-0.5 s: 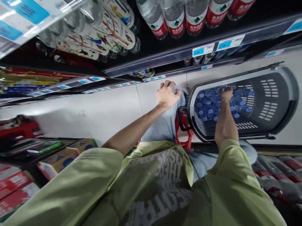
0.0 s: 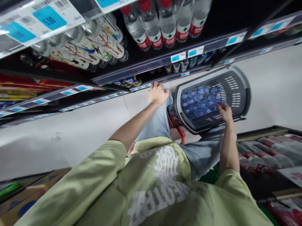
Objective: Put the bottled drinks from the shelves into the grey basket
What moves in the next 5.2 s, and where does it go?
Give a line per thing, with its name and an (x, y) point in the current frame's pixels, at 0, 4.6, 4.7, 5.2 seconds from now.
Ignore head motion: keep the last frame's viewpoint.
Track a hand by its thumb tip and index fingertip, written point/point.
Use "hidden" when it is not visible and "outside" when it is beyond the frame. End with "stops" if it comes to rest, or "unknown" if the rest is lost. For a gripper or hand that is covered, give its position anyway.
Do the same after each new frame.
left hand: (165, 89)/(163, 87) (171, 141)/(171, 128) (173, 150)/(174, 132) (175, 148)/(177, 130)
right hand: (219, 107)/(220, 106) (188, 137)/(184, 131) (190, 136)/(185, 131) (200, 137)/(193, 131)

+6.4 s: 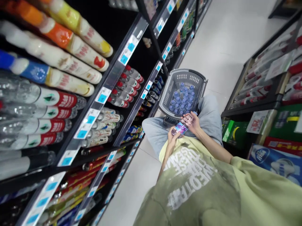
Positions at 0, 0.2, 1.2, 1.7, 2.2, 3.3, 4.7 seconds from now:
clear water bottle with blue cap and colourful label: (182, 127) (183, 125) (182, 124) (182, 127) (184, 122) (183, 87) hidden
left hand: (180, 131)/(178, 128) (179, 130)/(179, 130) (174, 126)/(175, 125) (170, 126)/(175, 128) (170, 123)/(178, 124) (185, 124)/(187, 124) (187, 125)/(189, 124)
right hand: (190, 111)/(188, 114) (191, 111)/(190, 115) (188, 112)/(187, 115) (188, 112)/(190, 117) (190, 108)/(192, 111) (179, 85)/(184, 85) (186, 94)/(185, 93)

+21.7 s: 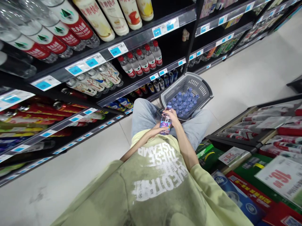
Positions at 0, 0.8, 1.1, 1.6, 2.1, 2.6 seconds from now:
clear water bottle with blue cap and colourful label: (165, 122) (165, 121) (167, 120) (167, 121) (168, 118) (171, 117)
left hand: (169, 128)/(168, 125) (169, 127)/(168, 122) (168, 129)/(164, 118) (162, 127)/(168, 125) (164, 118)/(164, 120) (160, 112)/(158, 113)
right hand: (163, 111)/(165, 110) (164, 110)/(167, 109) (170, 107)/(172, 107) (175, 106)/(174, 109) (178, 105)/(177, 107) (183, 106)/(184, 112)

